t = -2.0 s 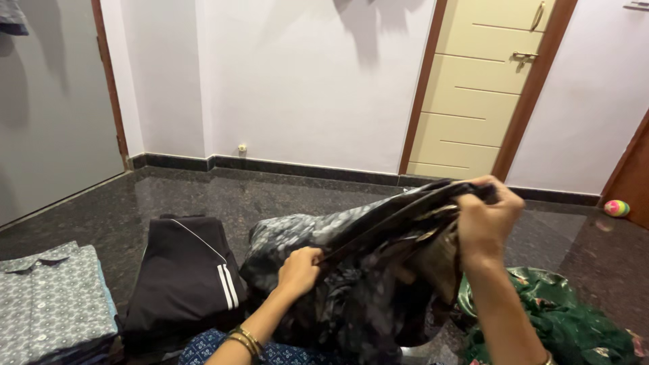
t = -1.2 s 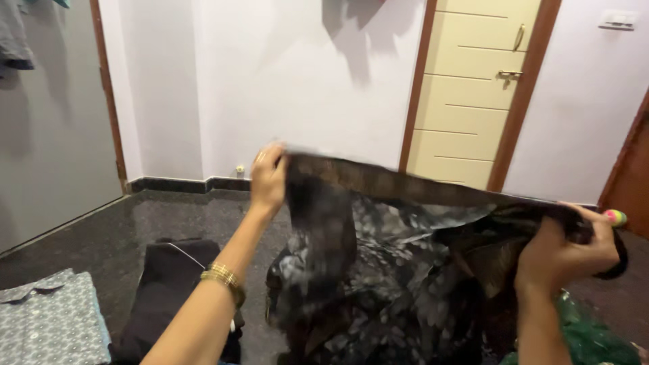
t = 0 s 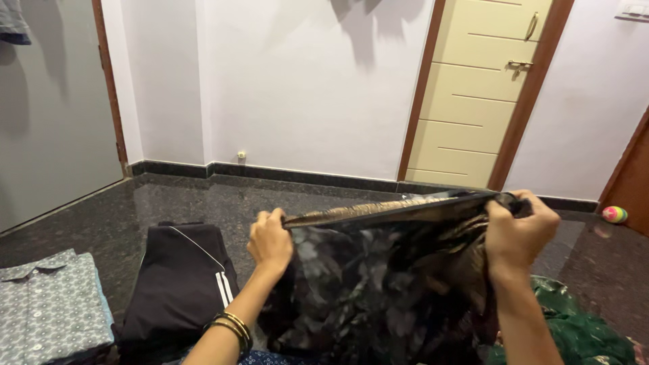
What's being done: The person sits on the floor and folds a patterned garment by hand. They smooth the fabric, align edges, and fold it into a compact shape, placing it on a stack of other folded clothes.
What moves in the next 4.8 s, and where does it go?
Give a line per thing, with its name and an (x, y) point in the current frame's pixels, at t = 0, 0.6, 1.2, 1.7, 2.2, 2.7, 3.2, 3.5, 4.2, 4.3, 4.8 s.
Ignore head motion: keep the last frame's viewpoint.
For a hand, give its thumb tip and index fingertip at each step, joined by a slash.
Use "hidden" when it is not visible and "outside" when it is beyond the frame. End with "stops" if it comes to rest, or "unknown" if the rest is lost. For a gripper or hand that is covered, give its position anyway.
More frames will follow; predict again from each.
black and grey floral saree with gold border: (385, 274) (380, 249) (382, 277) (361, 293) (377, 289) (388, 265) (382, 286) (366, 294) (378, 292) (382, 290) (368, 282)
left hand: (281, 222)/(283, 215) (293, 105)/(304, 91) (284, 185)/(278, 196) (388, 223)/(392, 220) (288, 235)/(290, 233) (303, 163)/(301, 133) (287, 213)/(291, 216) (347, 217)/(350, 223) (324, 286)/(329, 277) (316, 280)/(320, 278) (361, 197)/(363, 198)
right hand: (496, 201)/(495, 205) (530, 228)/(532, 233) (524, 221)/(525, 234) (404, 250)/(403, 215) (456, 216)/(458, 219) (536, 242)/(544, 245) (517, 230)/(521, 235) (441, 222)/(448, 222) (474, 202)/(476, 202) (485, 200)/(492, 204) (414, 221)/(423, 216)

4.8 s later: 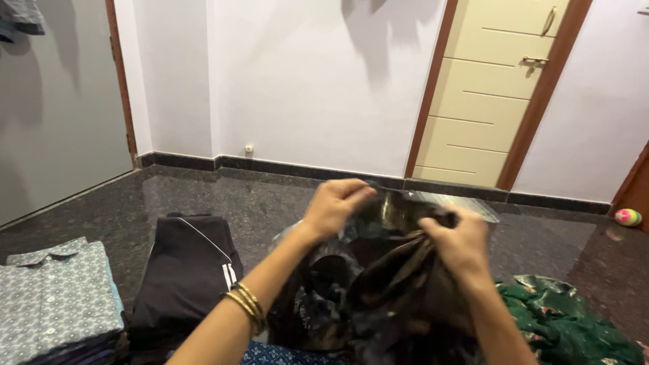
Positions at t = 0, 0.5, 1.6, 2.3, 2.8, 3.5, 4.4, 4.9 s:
black and grey floral saree with gold border: (375, 279) (389, 280) (397, 219) (382, 287) (387, 292) (365, 284) (383, 287) (392, 290)
left hand: (370, 193)/(373, 193) (352, 227)/(354, 214) (268, 86)/(276, 97) (409, 235)/(407, 204) (400, 229)/(397, 225) (334, 229)/(329, 234) (330, 265)/(336, 258) (299, 276)/(294, 275)
right hand: (424, 218)/(433, 213) (442, 197)/(447, 193) (564, 219)/(564, 225) (447, 192)/(453, 194) (439, 195)/(441, 195) (406, 250)/(413, 242) (448, 208)/(456, 207) (519, 208)/(516, 206)

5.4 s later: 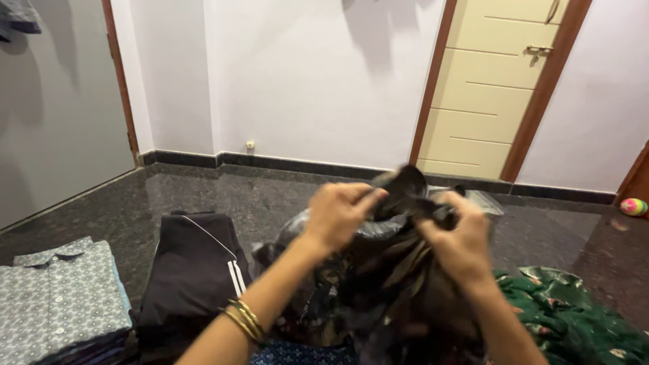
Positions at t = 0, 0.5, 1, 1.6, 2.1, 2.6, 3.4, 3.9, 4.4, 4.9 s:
black and grey floral saree with gold border: (375, 279) (387, 283) (383, 266) (383, 279) (398, 261) (387, 268) (366, 296) (378, 280) (382, 279) (403, 274)
left hand: (378, 196)/(375, 208) (352, 249)/(358, 234) (298, 184)/(296, 186) (339, 238)/(340, 225) (276, 187)/(276, 187) (298, 190)/(303, 191) (367, 221)/(376, 235) (349, 244)/(349, 258) (307, 240)/(312, 242) (267, 248)/(268, 245)
right hand: (420, 216)/(429, 209) (438, 205)/(447, 201) (447, 211)/(457, 212) (452, 210)/(452, 205) (479, 198)/(484, 192) (452, 213)/(457, 205) (387, 252)/(376, 210) (417, 223)/(412, 212) (462, 206)/(461, 199) (489, 194)/(488, 191)

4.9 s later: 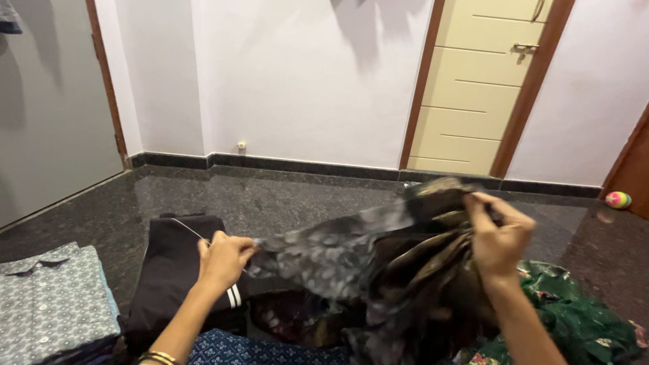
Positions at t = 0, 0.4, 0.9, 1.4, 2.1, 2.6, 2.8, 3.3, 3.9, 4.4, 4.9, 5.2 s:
black and grey floral saree with gold border: (390, 274) (364, 295) (336, 300) (363, 278) (339, 279) (338, 281) (338, 281) (344, 285) (345, 277) (342, 275) (309, 257) (296, 268)
left hand: (254, 250)/(255, 246) (376, 239)/(374, 221) (263, 222)/(258, 230) (325, 236)/(327, 230) (345, 270)/(347, 267) (351, 276)/(352, 270) (345, 276)/(349, 267) (320, 262)/(323, 257) (312, 237)/(310, 234) (304, 223)/(309, 218) (285, 155)/(289, 157) (268, 188)/(274, 187)
right hand: (474, 193)/(473, 190) (384, 228)/(379, 216) (367, 319)/(372, 313) (429, 216)/(450, 222) (358, 273)/(360, 269) (357, 280)/(358, 269) (347, 290)/(350, 263) (340, 315)/(353, 279) (343, 303)/(357, 266) (369, 300)/(375, 290) (173, 355)/(164, 327) (283, 262)/(285, 252)

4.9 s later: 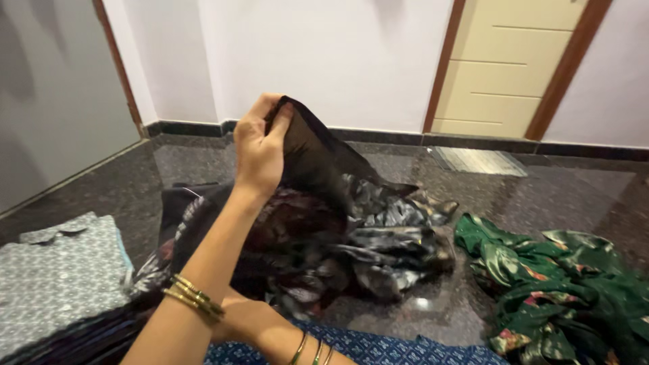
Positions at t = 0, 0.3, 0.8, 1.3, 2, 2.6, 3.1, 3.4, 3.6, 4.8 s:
black and grey floral saree with gold border: (319, 228) (304, 241) (307, 241) (301, 232) (332, 240) (328, 256) (328, 253) (326, 256) (324, 254) (334, 268)
left hand: (287, 111)/(292, 113) (268, 151)/(275, 149) (272, 155)/(280, 153) (222, 123)/(230, 122) (196, 144)/(200, 137) (200, 158)/(208, 154) (201, 163)/(203, 157) (196, 167)/(197, 162) (194, 169)/(195, 163) (337, 210)/(336, 197)
right hand: (182, 326)/(172, 299) (291, 233)/(293, 222) (306, 242)/(312, 232) (324, 239)/(320, 224) (458, 217)/(456, 211) (458, 242)/(457, 241) (457, 244)/(456, 242) (449, 245)/(448, 247) (447, 245)/(449, 248) (361, 239)/(361, 238)

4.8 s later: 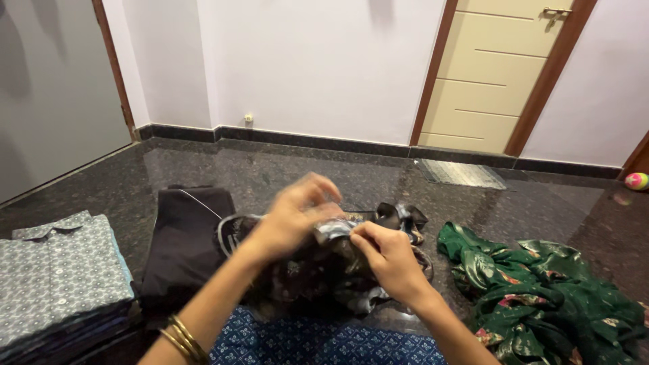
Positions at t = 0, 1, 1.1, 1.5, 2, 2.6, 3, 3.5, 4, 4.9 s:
black and grey floral saree with gold border: (330, 264) (298, 253) (293, 251) (311, 238) (330, 257) (322, 254) (327, 253) (311, 255) (335, 255) (314, 258)
left hand: (334, 211)/(333, 199) (182, 134)/(187, 131) (165, 135)/(171, 132) (216, 140)/(219, 131) (298, 178)/(300, 172) (280, 166)/(282, 162) (290, 151)/(292, 146) (243, 147)/(245, 139) (242, 175)/(249, 173) (217, 206)/(226, 206)
right hand: (355, 238)/(354, 238) (384, 350)/(389, 347) (391, 340)/(389, 343) (456, 224)/(461, 213) (356, 235)/(364, 221) (348, 219)/(343, 213) (303, 267)/(314, 242) (340, 275)/(343, 275) (456, 219)/(462, 230) (428, 252)/(424, 246)

